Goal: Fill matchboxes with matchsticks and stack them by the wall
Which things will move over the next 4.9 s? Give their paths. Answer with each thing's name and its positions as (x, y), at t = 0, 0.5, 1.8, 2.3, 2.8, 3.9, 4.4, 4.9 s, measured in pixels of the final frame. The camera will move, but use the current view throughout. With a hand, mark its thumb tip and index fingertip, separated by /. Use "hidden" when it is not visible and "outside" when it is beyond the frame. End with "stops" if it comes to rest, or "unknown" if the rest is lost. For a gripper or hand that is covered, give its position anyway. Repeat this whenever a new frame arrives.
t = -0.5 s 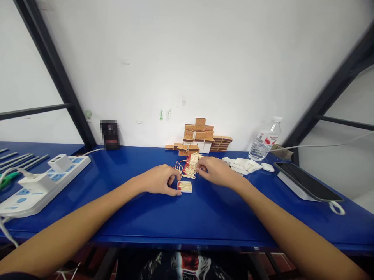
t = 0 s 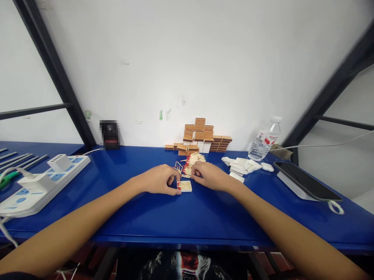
right hand: (193, 177)/(195, 178) (193, 172)/(196, 175) (189, 175)/(190, 179) (194, 177)/(196, 179) (195, 176)/(196, 179) (193, 171)/(196, 175) (187, 183)/(190, 186) (187, 183)/(189, 185)

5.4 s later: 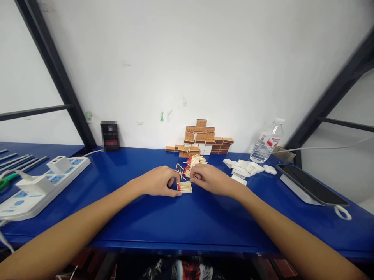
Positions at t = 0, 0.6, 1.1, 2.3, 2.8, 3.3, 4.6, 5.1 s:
white matchbox tray filled with matches: (185, 187) (184, 187) (183, 186) (184, 188) (184, 188) (187, 177) (183, 174) (185, 169)
orange matchbox sleeve: hidden hidden hidden hidden (163, 171) (165, 171) (170, 172) (173, 171)
left hand: (180, 195)/(175, 188) (180, 195)/(176, 188) (179, 194)/(176, 186) (181, 195)/(176, 188) (169, 182)/(165, 173) (163, 178)/(163, 173) (167, 178)/(174, 170) (168, 176)/(175, 168)
right hand: (192, 180)/(193, 182) (190, 180)/(192, 183) (191, 181)/(192, 183) (189, 185)/(191, 188) (186, 186)/(189, 185) (190, 185)/(191, 178) (187, 178)/(185, 173) (186, 173)/(189, 170)

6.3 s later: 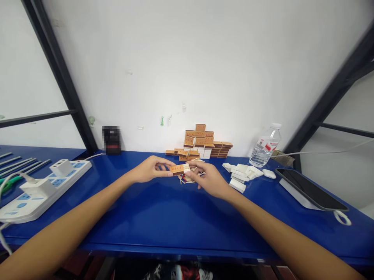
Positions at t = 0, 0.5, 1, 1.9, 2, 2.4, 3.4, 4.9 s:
orange matchbox sleeve: (177, 169) (175, 159) (171, 150) stops
white matchbox tray: hidden hidden hidden hidden hidden hidden (204, 169) (182, 188)
left hand: (174, 175)/(177, 168) (172, 162)/(173, 156) (169, 150)/(170, 149) (163, 165)/(162, 167) (162, 164)/(161, 166) (163, 168)/(163, 170) (171, 178)/(168, 172) (178, 194)/(177, 188)
right hand: (185, 173)/(184, 164) (182, 182)/(180, 163) (188, 178)/(184, 175) (225, 152)/(224, 155) (230, 151)/(229, 153) (227, 153)/(228, 156) (206, 169)/(209, 173) (194, 179)/(197, 181)

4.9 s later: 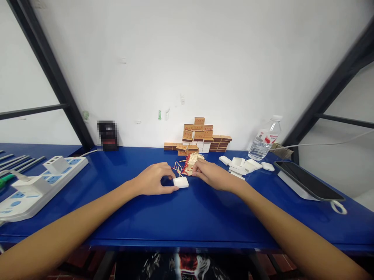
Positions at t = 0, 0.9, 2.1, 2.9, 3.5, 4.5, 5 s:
white matchbox tray: (181, 183) (183, 184) (182, 184) (183, 186) (186, 194) (179, 186) (179, 187)
left hand: (177, 189)/(176, 183) (179, 190)/(177, 183) (179, 191)/(176, 185) (179, 192)/(176, 185) (180, 200)/(176, 193) (174, 191)/(173, 185) (174, 193)/(172, 185)
right hand: (193, 173)/(196, 175) (187, 185)/(189, 185) (186, 183)/(188, 185) (184, 181)/(190, 188) (178, 177)/(184, 174) (194, 176)/(195, 179) (185, 179)/(188, 180)

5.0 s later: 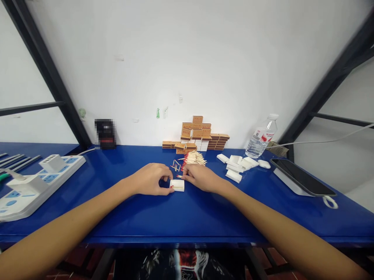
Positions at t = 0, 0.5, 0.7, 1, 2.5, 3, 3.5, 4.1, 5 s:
red-tipped matchstick: hidden hidden hidden hidden hidden hidden (196, 174) (183, 177) hidden
right hand: (183, 177)/(186, 178) (181, 180)/(183, 181) (181, 182)/(182, 182) (198, 177)/(198, 174) (188, 170)/(189, 172) (191, 172)/(192, 175) (202, 176)/(201, 177) (186, 174)/(187, 177) (188, 172)/(188, 175)

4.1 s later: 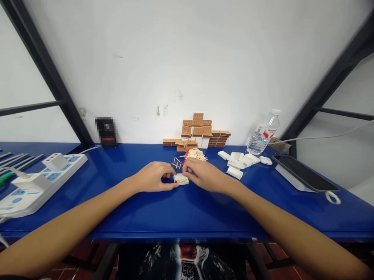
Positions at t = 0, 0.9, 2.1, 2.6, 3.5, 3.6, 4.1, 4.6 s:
red-tipped matchstick: hidden hidden (189, 172) (185, 172) (180, 180) hidden hidden hidden
right hand: (186, 172)/(188, 175) (188, 170)/(189, 172) (193, 172)/(194, 174) (190, 171)/(192, 173) (179, 182)/(181, 183) (180, 181)/(181, 182) (195, 171)/(198, 171) (186, 178)/(188, 181)

